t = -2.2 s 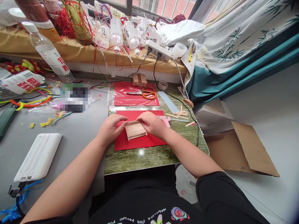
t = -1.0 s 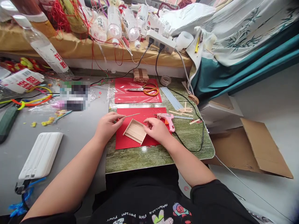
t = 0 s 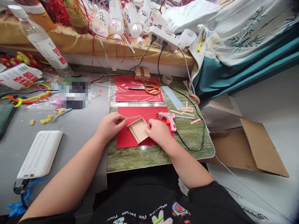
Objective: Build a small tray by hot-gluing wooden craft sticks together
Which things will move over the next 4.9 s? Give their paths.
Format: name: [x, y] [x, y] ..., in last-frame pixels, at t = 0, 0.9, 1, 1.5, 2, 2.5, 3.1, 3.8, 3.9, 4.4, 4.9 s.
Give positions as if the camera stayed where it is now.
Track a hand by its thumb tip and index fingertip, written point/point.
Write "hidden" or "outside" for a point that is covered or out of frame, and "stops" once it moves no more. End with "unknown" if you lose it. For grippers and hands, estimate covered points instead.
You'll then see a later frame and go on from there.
wooden craft stick: [134, 117] [132, 115] [133, 115] [132, 116] [133, 116] [133, 115] [129, 119] [132, 122] stops
pink hot glue gun: [169, 119] [172, 116] [174, 114] [171, 115] [178, 114] [172, 121] [140, 132] stops
left hand: [126, 120]/[126, 122] [126, 118]/[125, 120] [125, 118]/[126, 119] [126, 119]/[126, 120] [126, 119]/[126, 120] [125, 118]/[126, 119] [123, 123]/[123, 125] [124, 126]/[125, 127] stops
right hand: [148, 128]/[150, 129] [173, 124]/[178, 118] [175, 123]/[180, 116] [172, 124]/[176, 118] [171, 121]/[175, 115] [168, 131]/[164, 119] [138, 137]/[139, 137] [135, 136]/[141, 139] stops

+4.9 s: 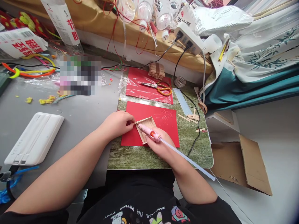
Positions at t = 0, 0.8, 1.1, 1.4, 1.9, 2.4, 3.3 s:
pink hot glue gun: [150, 133] [151, 133] [151, 132] [151, 132] [152, 132] [153, 131] [156, 130]
right hand: [145, 135]/[152, 141] [148, 135]/[154, 140] [149, 135]/[154, 140] [149, 135]/[154, 140] [149, 135]/[155, 140] [151, 135]/[152, 139] [154, 134]/[159, 138]

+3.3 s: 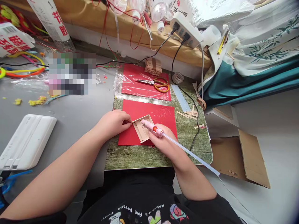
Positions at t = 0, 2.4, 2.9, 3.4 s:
pink hot glue gun: [153, 128] [158, 126] stops

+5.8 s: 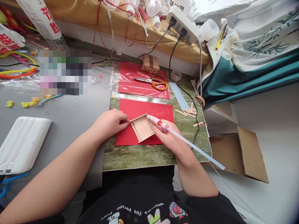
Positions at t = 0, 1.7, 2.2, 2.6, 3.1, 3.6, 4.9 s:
wooden craft stick: [137, 118] [137, 119] [135, 110] [140, 115] [140, 114] [141, 115] [146, 114]
left hand: [127, 123]/[126, 125] [126, 122]/[127, 124] [125, 117]/[124, 118] [131, 122]/[127, 124] [130, 121]/[127, 123] [132, 122]/[128, 124] [136, 115]/[136, 116]

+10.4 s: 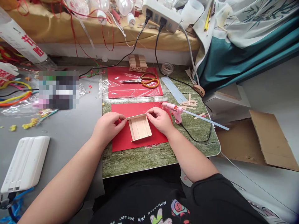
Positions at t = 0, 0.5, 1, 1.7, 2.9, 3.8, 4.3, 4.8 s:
wooden craft stick: [199, 116] [199, 116] [199, 116] [199, 116] [199, 116] [199, 116] [201, 117] [195, 129]
left hand: [124, 121]/[124, 122] [125, 121]/[124, 122] [124, 120]/[124, 122] [124, 120]/[124, 122] [124, 121]/[124, 121] [136, 142]/[138, 135] [137, 141]/[140, 137] [132, 138]/[137, 137]
right hand: [148, 115]/[147, 116] [148, 115]/[147, 115] [148, 115]/[147, 116] [148, 115]/[147, 115] [148, 115]/[147, 115] [201, 123]/[195, 120] [200, 122]/[201, 122] [197, 133]/[196, 133]

